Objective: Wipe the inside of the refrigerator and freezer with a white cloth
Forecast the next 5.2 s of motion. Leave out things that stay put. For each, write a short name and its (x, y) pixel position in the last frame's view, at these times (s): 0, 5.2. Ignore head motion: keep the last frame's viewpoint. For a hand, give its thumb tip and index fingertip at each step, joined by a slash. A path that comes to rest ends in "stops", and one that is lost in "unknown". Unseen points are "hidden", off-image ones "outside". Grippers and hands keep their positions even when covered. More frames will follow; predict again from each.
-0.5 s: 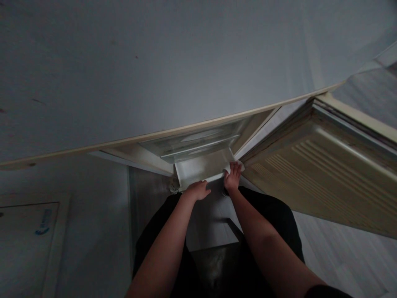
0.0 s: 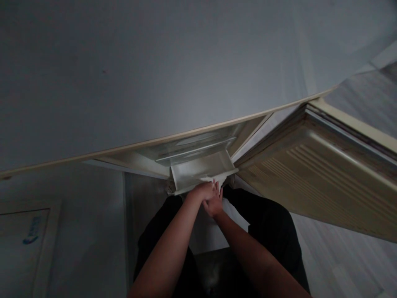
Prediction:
left hand: (217, 189)/(214, 191) (203, 202)/(198, 204)

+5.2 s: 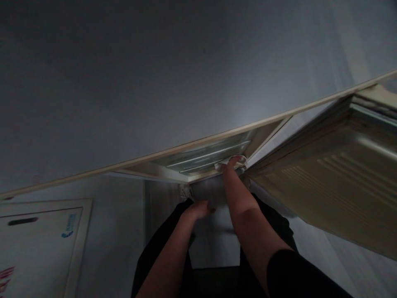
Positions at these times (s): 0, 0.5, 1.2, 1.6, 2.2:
white cloth: hidden hidden (257, 188) (314, 246) (301, 257)

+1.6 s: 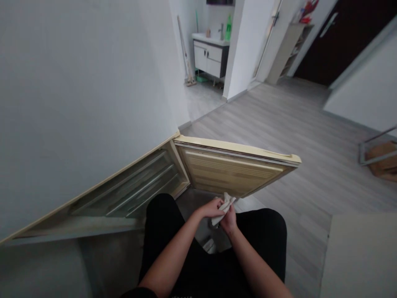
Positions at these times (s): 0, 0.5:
white cloth: (223, 208) (215, 218)

